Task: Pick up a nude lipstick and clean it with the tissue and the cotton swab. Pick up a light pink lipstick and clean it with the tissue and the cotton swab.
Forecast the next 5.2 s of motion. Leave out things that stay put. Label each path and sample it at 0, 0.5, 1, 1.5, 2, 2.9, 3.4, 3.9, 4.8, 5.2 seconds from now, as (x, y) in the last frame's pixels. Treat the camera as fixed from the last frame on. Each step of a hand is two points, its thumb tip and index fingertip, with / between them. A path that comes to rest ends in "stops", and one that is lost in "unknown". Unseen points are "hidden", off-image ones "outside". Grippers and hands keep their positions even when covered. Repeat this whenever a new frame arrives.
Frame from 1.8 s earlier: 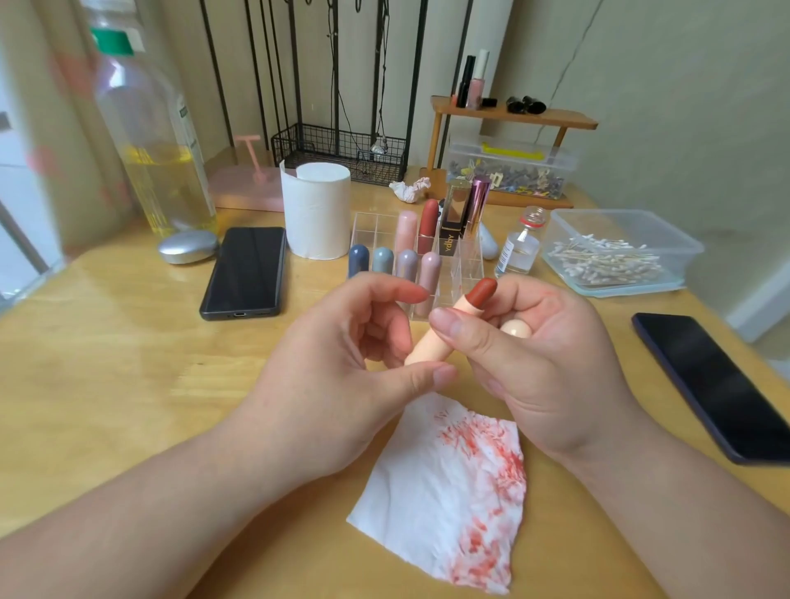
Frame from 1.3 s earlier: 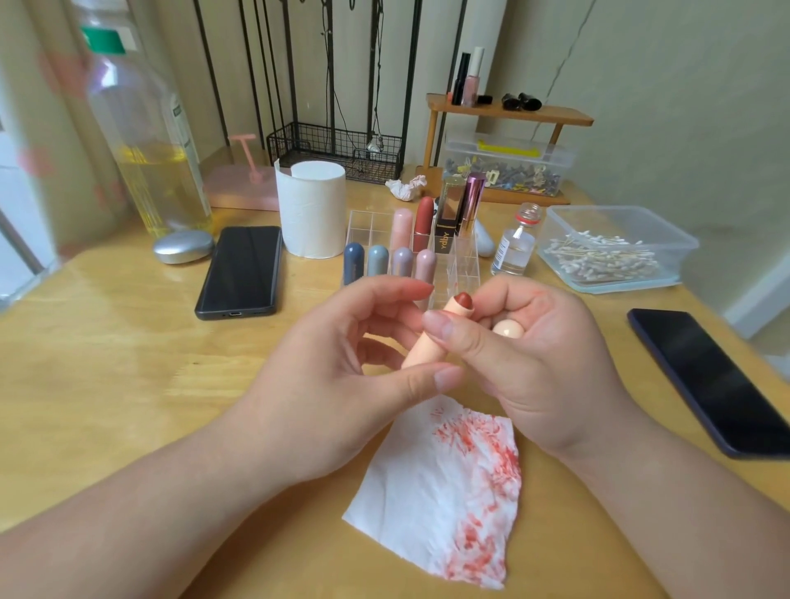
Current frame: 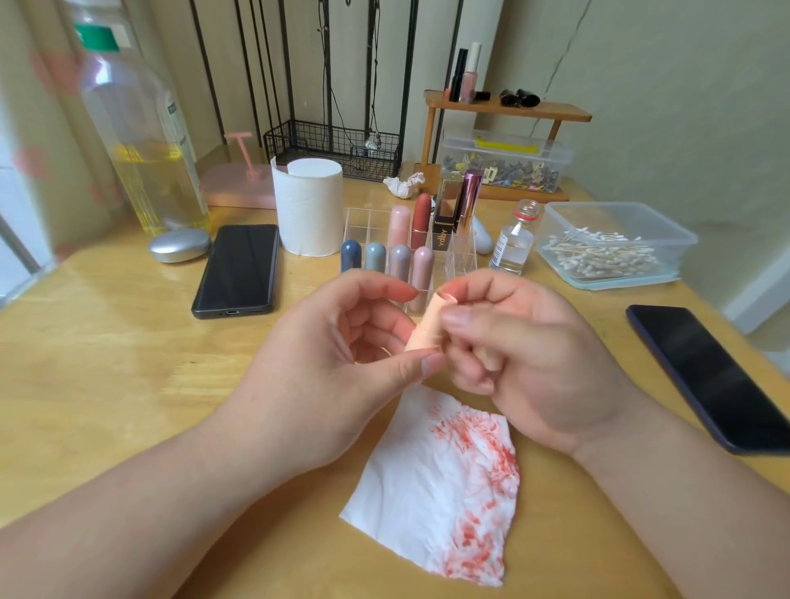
nude lipstick: (427, 329) (418, 329) (422, 346) (418, 331) (395, 330) (475, 243) (458, 288) hidden hidden (461, 275)
nude lipstick cap: (489, 356) (459, 312) (458, 320) (438, 309) (408, 312) (494, 220) (469, 268) hidden hidden (468, 262)
light pink lipstick: (420, 278) (420, 278) (420, 278) (420, 278) (420, 278) (420, 278) (420, 278) (413, 283) (401, 326) (400, 342)
light pink lipstick cap: (422, 262) (422, 262) (422, 262) (422, 262) (422, 262) (422, 262) (422, 262) (420, 262) (424, 302) (425, 316)
left hand: (453, 359)/(420, 297) (426, 350)/(416, 331) (436, 362)/(426, 343) (422, 358)/(412, 310) (423, 359)/(400, 325) (320, 276)/(350, 271) (319, 305)/(369, 294) (328, 302)/(369, 297) (424, 346)/(396, 331) (423, 353)/(400, 352)
right hand: (437, 321)/(439, 310) (463, 313)/(447, 272) (454, 289)/(466, 286) (443, 309)/(440, 283) (415, 325)/(399, 277) (489, 226)/(486, 191) (469, 268)/(457, 253) (418, 255)/(416, 247) (425, 307)/(433, 289) (404, 318)/(418, 321)

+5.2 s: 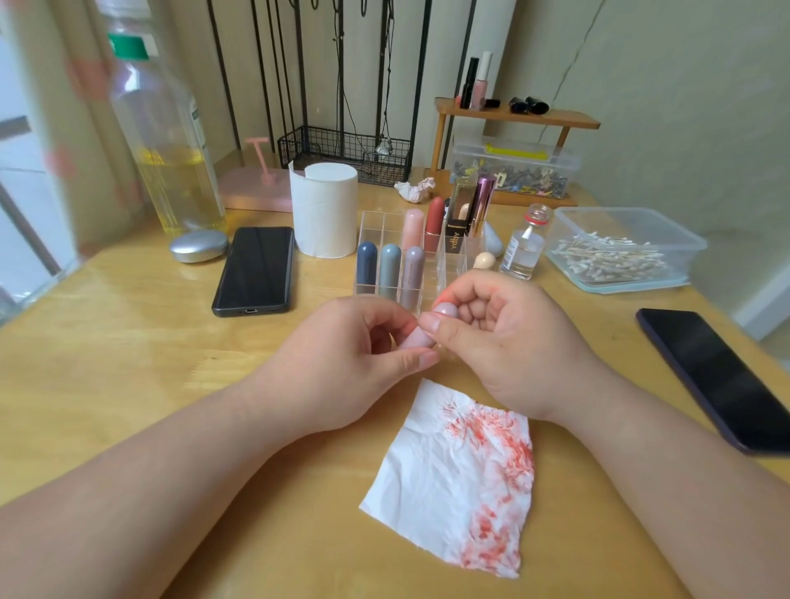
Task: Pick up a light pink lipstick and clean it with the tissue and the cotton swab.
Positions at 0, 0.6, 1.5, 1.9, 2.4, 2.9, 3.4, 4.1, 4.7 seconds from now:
light pink lipstick: (418, 338) (398, 322) hidden hidden hidden hidden hidden hidden hidden
light pink lipstick cap: (442, 315) (484, 294) (449, 334) (426, 328) (437, 358) (456, 353) (394, 274) (436, 300) (444, 312)
red-stained white tissue: (456, 477) (456, 477) (456, 477) (456, 477) (466, 491) (518, 414) (479, 316) (563, 302) (542, 340)
left hand: (440, 351)/(416, 349) (419, 346)/(397, 331) (463, 383)/(438, 313) (451, 350)/(426, 325) (460, 389)/(448, 355) (479, 383)/(464, 347) (447, 322)/(399, 292) (462, 317)/(457, 331) (445, 320)/(463, 344)
right hand: (421, 317)/(434, 320) (488, 292)/(498, 288) (466, 364)/(487, 353) (449, 381)/(458, 340) (468, 413)/(479, 404) (506, 341)/(480, 312) (480, 387)/(409, 279) (493, 272)/(508, 258) (483, 316)/(482, 296)

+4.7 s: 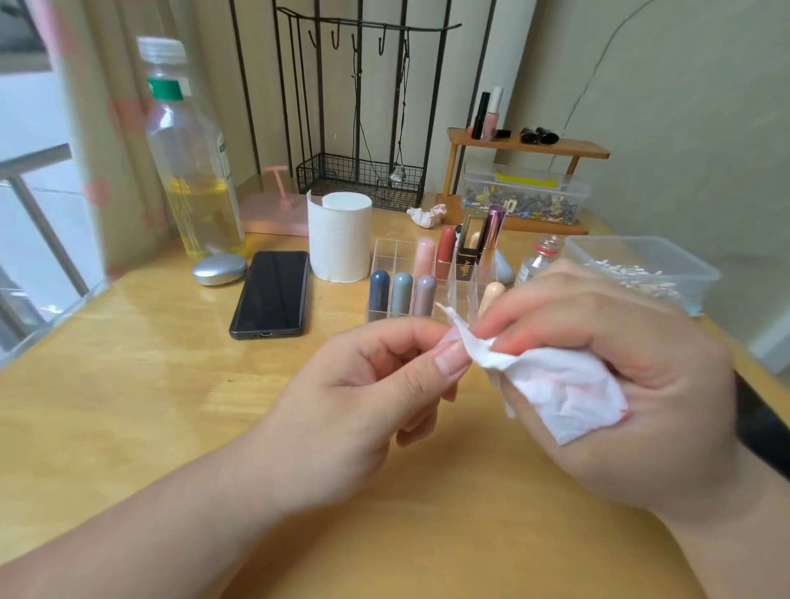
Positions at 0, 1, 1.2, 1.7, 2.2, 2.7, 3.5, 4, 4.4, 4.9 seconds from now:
light pink lipstick cap: (454, 350) (450, 363) (442, 364) (441, 356) (447, 348) (435, 351) (426, 367) (439, 367) (455, 371) (429, 372)
red-stained white tissue: (549, 383) (531, 398) (512, 402) (513, 392) (503, 377) (526, 399) (525, 408) (523, 417) (526, 393) (524, 399)
left hand: (455, 357)/(472, 379) (444, 333)/(446, 429) (444, 320)/(423, 393) (444, 316)/(412, 404) (439, 311)/(412, 384) (437, 302)/(404, 397) (446, 312)/(407, 397) (472, 376)/(425, 404) (461, 342)/(425, 405) (448, 321)/(428, 415)
right hand: (493, 355)/(491, 335) (478, 365)/(506, 376) (468, 364)/(496, 369) (463, 367)/(516, 371) (457, 366)/(522, 369) (472, 365)/(501, 380) (464, 367)/(518, 389) (474, 391)/(521, 372) (469, 372)/(510, 378) (469, 378)/(487, 378)

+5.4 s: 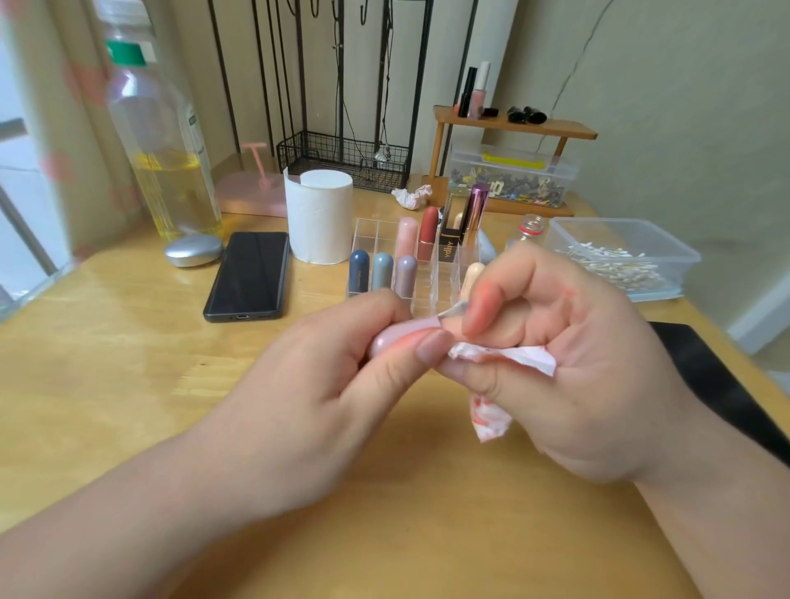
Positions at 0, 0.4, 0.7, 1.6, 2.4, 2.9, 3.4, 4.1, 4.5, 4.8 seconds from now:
light pink lipstick cap: (405, 335) (424, 344) (406, 339) (413, 341) (429, 349) (444, 341) (407, 355) (418, 336) (435, 325) (434, 339)
red-stained white tissue: (500, 361) (491, 360) (511, 370) (502, 368) (484, 335) (484, 328) (469, 334) (478, 322) (471, 318) (471, 327)
left hand: (436, 335)/(390, 377) (430, 308)/(397, 381) (441, 336)/(396, 390) (422, 300)/(414, 387) (443, 332)/(424, 408) (436, 340)/(414, 400) (427, 317)/(416, 404) (421, 297)/(417, 378) (432, 306)/(411, 380) (438, 320)/(414, 391)
right hand: (444, 349)/(483, 329) (435, 353)/(474, 341) (446, 352)/(485, 348) (445, 352)/(469, 347) (448, 352)/(488, 291) (437, 360)/(479, 302) (426, 367)/(468, 309) (441, 346)/(505, 291) (444, 343)/(509, 283) (439, 348)/(511, 287)

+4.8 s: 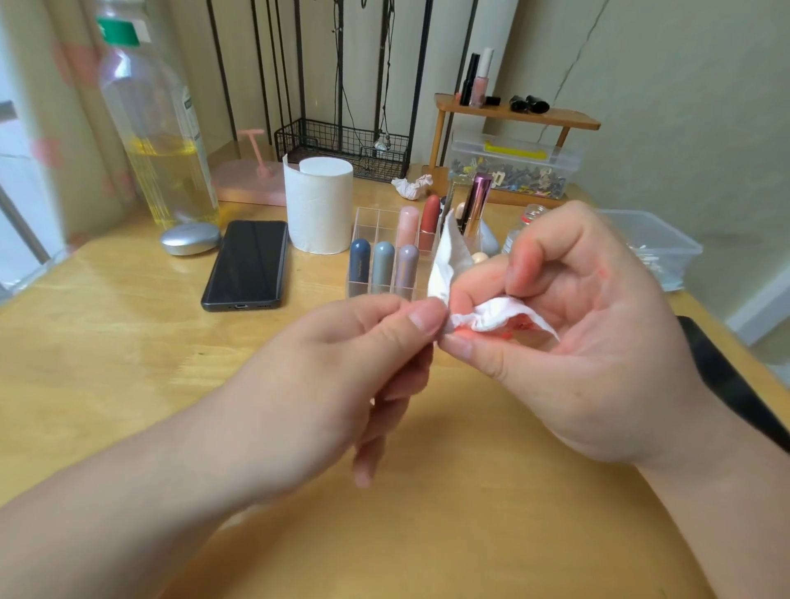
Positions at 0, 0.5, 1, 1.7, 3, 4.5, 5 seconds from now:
light pink lipstick cap: (439, 327) (434, 331) (436, 299) (437, 317) (467, 366) (460, 372) (449, 365)
red-stained white tissue: (481, 312) (479, 314) (526, 280) (525, 330) (513, 474) stops
cotton swab: hidden hidden hidden hidden (525, 343) (526, 313) (535, 301)
left hand: (445, 308)/(419, 379) (441, 302)/(435, 376) (423, 300)/(450, 334) (444, 337)/(471, 328) (482, 384)/(494, 375) (467, 406)/(472, 370) (466, 400)/(454, 360)
right hand: (445, 336)/(520, 273) (445, 335)/(517, 280) (552, 245)/(586, 225) (525, 253)/(547, 263) (521, 358)/(539, 354) (529, 311)/(537, 316) (537, 295)/(549, 308)

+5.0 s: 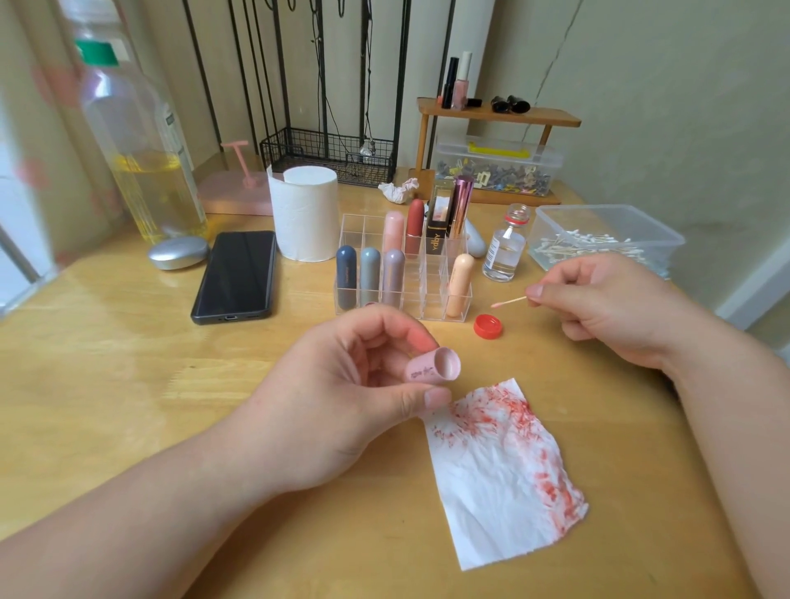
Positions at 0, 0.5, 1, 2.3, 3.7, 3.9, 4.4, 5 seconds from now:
light pink lipstick cap: (433, 367) (427, 358) (425, 361) (430, 349) (431, 341) (429, 343) (426, 349) (423, 352)
cotton swab: (521, 299) (521, 324) (506, 337) (503, 347) (499, 337) (499, 348) (497, 337) (496, 358)
left hand: (450, 400)/(439, 362) (442, 393)/(435, 351) (448, 398)/(433, 358) (453, 382)/(447, 347) (425, 346)/(451, 326) (427, 348)/(452, 335) (430, 357)/(453, 360) (436, 368)/(455, 349)
right hand: (523, 293)/(534, 305) (519, 337)/(535, 333) (502, 340)/(503, 345) (502, 351)/(502, 362) (497, 340)/(497, 353) (499, 353)/(495, 362) (498, 338)/(494, 350) (496, 363)/(496, 373)

